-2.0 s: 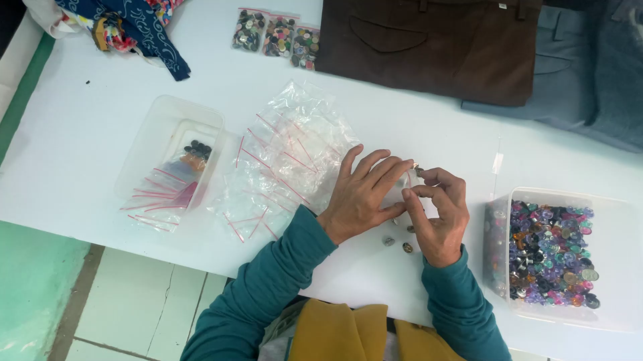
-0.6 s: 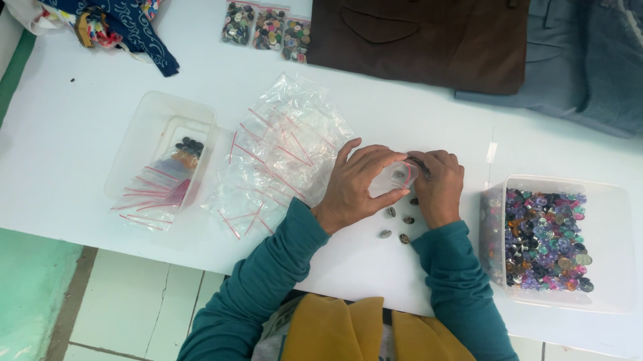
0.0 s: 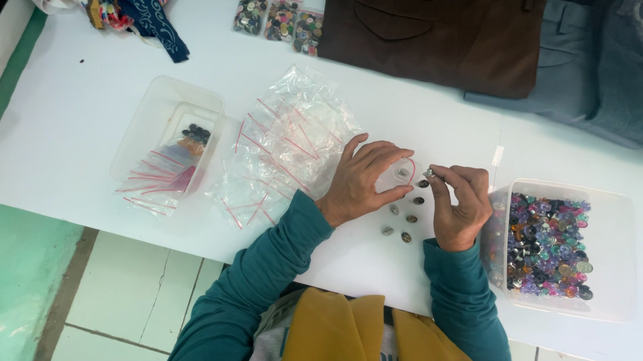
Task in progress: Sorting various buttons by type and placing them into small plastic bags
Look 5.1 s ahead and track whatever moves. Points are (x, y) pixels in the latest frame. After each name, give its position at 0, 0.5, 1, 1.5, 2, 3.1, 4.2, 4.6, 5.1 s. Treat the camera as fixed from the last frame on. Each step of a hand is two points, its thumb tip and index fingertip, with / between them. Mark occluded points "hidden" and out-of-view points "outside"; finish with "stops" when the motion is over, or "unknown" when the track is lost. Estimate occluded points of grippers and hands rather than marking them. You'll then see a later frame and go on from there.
round metallic button: (430, 172) (416, 177) hidden hidden hidden hidden hidden hidden hidden
round metallic button: (423, 183) (423, 183) (423, 183) (421, 183) (422, 170) (414, 178) hidden hidden hidden
dark bronze button: (419, 201) (419, 201) (419, 201) (419, 201) (419, 201) (419, 201) (423, 192) (425, 189) (421, 187)
right hand: (433, 173)/(435, 166) (421, 177)/(420, 169) (426, 177)/(422, 167) (416, 181)/(421, 170) (426, 172)/(426, 167) (419, 181)/(417, 173) (402, 198)/(402, 195) (425, 191)/(427, 181) (419, 190)/(423, 177)

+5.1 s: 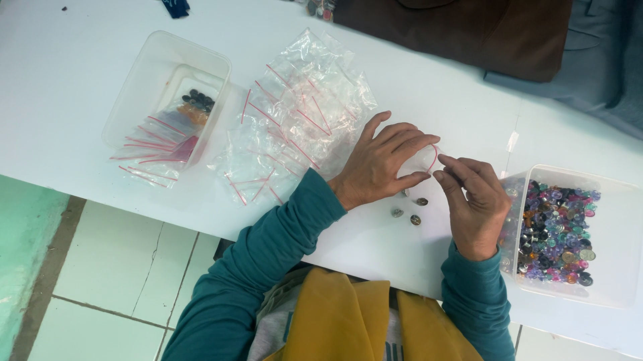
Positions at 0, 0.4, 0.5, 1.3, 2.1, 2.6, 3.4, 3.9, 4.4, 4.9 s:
dark bronze button: (422, 202) (422, 202) (422, 202) (415, 199) (457, 179) (440, 173) hidden hidden hidden hidden
right hand: (440, 169)/(446, 155) (440, 165)/(445, 151) (442, 165)/(446, 151) (404, 196)/(408, 186) (460, 180)/(462, 171) (444, 173)/(447, 160) (445, 172)/(447, 159) (418, 218)/(422, 204) (377, 226)/(373, 220) (450, 184)/(453, 173)

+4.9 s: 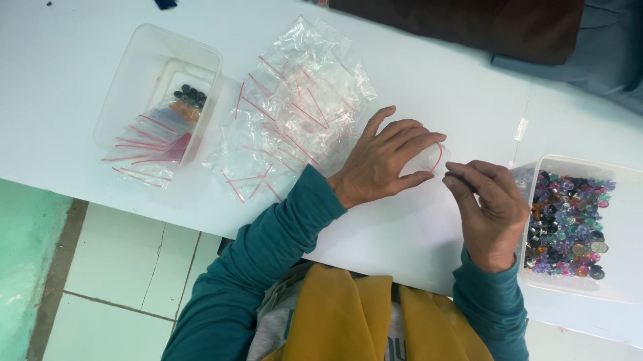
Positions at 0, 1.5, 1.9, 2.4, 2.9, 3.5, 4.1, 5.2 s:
small clear zip bag with red seal: (426, 159) (408, 144) (435, 131) (452, 137) (439, 135) (445, 136) (447, 139) (439, 135)
left hand: (435, 175)/(444, 136) (431, 160)/(413, 123) (421, 159)/(425, 124) (429, 148)/(431, 142) (429, 143)/(424, 146) (429, 160)/(434, 130) (430, 165)/(438, 136) (432, 147)/(425, 150)
right hand: (453, 176)/(456, 164) (398, 172)/(426, 133) (437, 150)/(433, 146) (448, 149)/(444, 140) (444, 147)/(441, 142) (431, 150)/(433, 147) (443, 149)/(449, 148) (437, 157)/(438, 155)

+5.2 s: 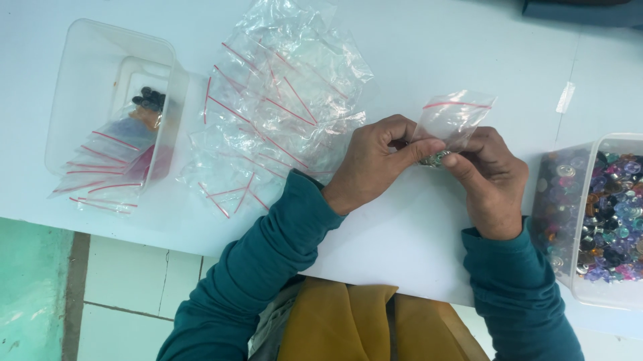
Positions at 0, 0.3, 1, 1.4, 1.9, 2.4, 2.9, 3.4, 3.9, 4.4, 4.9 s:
small clear zip bag with red seal: (449, 128) (464, 129) (469, 129) (467, 136) (464, 128) (464, 133) (459, 134) (455, 138) (449, 143) (445, 133) (447, 132)
left hand: (439, 148)/(431, 151) (439, 149)/(440, 141) (436, 144)/(437, 150) (437, 146)/(434, 143) (435, 146)/(432, 145) (442, 148)/(438, 147) (448, 153)/(444, 154) (448, 158)/(438, 161) (443, 162)/(431, 164) (441, 154)/(429, 157) (441, 150)/(428, 158)
right hand: (448, 156)/(449, 152) (457, 151)/(461, 158) (453, 151)/(458, 155) (454, 152)/(459, 149) (453, 152)/(453, 138) (449, 147)/(450, 146) (452, 148)/(453, 147) (450, 148)/(449, 146) (449, 147)/(445, 149) (482, 133)/(469, 134) (455, 143)/(440, 148)

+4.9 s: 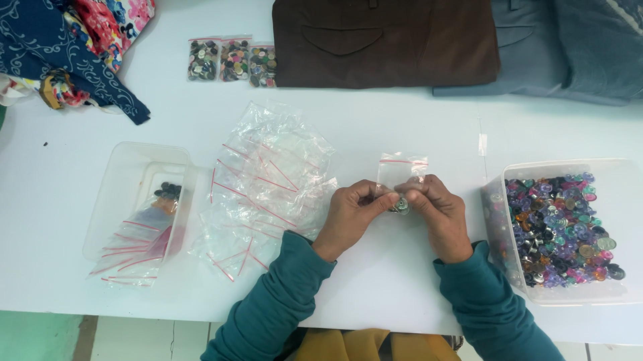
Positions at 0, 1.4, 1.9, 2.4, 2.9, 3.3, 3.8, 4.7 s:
small clear zip bag with red seal: (401, 182) (397, 196) (408, 195) (411, 196) (411, 196) (411, 203) stops
left hand: (399, 195)/(393, 203) (389, 193)/(387, 193) (397, 200)/(393, 204) (401, 203)/(396, 204) (398, 203)/(394, 204) (407, 212)/(404, 206) (399, 207)/(398, 201) (394, 201)/(392, 200)
right hand: (409, 189)/(400, 195) (398, 205)/(399, 210) (412, 197)/(410, 200) (409, 199)/(408, 200) (417, 197)/(415, 199) (420, 197)/(415, 197) (424, 198)/(421, 198) (430, 192)/(426, 193)

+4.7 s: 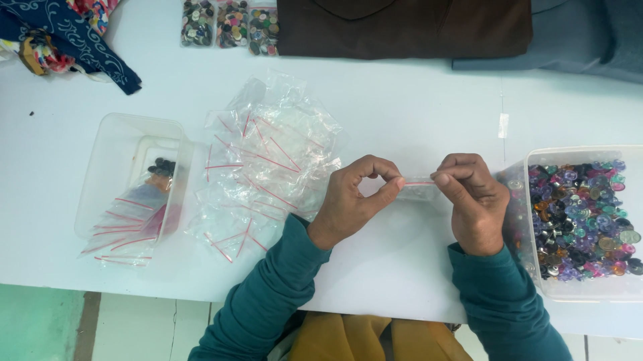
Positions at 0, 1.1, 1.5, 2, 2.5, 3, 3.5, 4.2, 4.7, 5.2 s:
small clear zip bag with red seal: (416, 190) (398, 194) (403, 195) (404, 193) (394, 190) (392, 191) (395, 194) (399, 183) (400, 182) (415, 187)
left hand: (400, 184)/(398, 183) (392, 173)/(391, 173) (396, 177)/(397, 176) (396, 175)/(394, 172) (387, 170)/(385, 168) (389, 173)/(388, 172) (401, 184)/(400, 182) (387, 169)/(385, 164) (385, 166)/(385, 163) (398, 177)/(399, 176)
right hand: (439, 175)/(436, 176) (380, 213)/(381, 211) (371, 214)/(375, 212) (368, 213)/(370, 209) (378, 202)/(377, 203) (390, 197)/(393, 203) (411, 182)/(409, 182) (433, 170)/(431, 168) (434, 170)/(432, 170) (388, 188)/(393, 186)

